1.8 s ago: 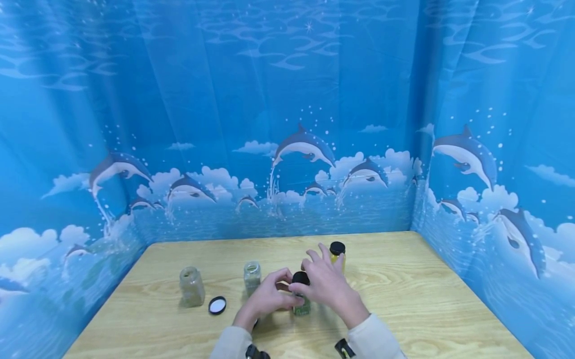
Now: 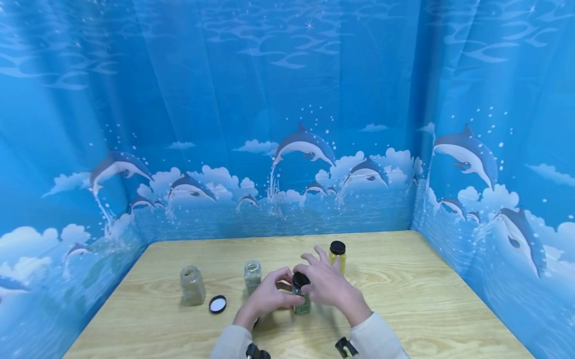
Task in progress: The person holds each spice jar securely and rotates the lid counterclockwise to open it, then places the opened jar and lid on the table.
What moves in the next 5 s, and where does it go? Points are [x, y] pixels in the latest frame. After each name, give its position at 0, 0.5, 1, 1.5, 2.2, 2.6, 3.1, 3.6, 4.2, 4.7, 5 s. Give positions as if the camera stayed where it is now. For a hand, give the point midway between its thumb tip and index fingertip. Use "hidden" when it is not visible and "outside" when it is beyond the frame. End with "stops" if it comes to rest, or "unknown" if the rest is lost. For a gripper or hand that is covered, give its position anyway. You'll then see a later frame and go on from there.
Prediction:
right hand: [297, 283] [297, 280] [296, 281] [297, 282] [294, 278] [296, 282] [296, 283] [293, 279] [296, 282] [297, 277] [300, 269]

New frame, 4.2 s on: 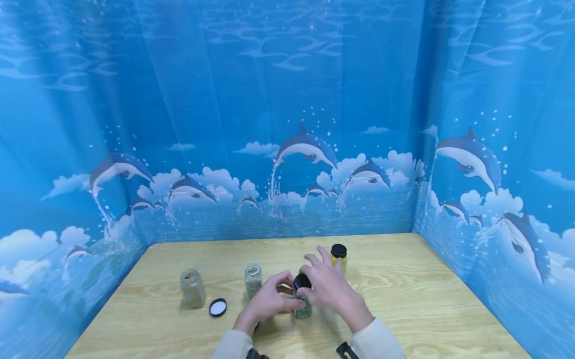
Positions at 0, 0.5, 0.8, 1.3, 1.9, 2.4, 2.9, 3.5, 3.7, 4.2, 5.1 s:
glass jar of dark green herbs: [303, 302] [303, 301] [303, 299] [301, 296] [297, 289] stops
black jar lid: [303, 281] [303, 278] [306, 272] [320, 272] [315, 292] [313, 296] [314, 299] [318, 301] stops
left hand: [301, 297] [302, 296] [303, 294] [302, 291] [298, 285] [297, 284] [297, 284] [298, 274] [297, 262] [331, 258] [336, 261]
right hand: [297, 285] [298, 281] [301, 273] [312, 275] [313, 296] [310, 297] [313, 304] [321, 284] [331, 273] [356, 264] [361, 265]

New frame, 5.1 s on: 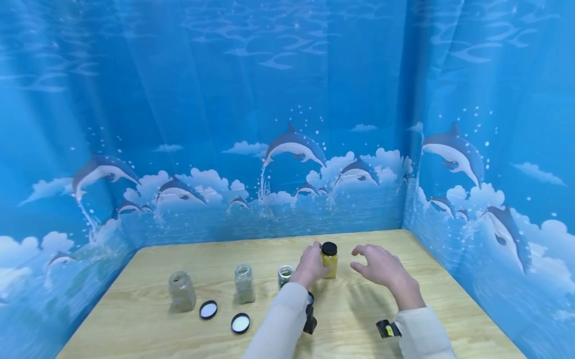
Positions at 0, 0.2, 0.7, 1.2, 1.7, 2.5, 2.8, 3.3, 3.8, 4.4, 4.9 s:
glass jar of yellow spice: [330, 264] [330, 265] [335, 272] [338, 284] [337, 292] [336, 294] stops
black jar lid: [329, 248] [329, 250] [335, 256] [338, 267] [338, 275] stops
left hand: [327, 259] [329, 262] [335, 270] [337, 284] stops
right hand: [351, 262] [350, 262] [349, 263] [347, 263] [345, 264] [340, 267] [339, 268] [333, 274] [334, 282] stops

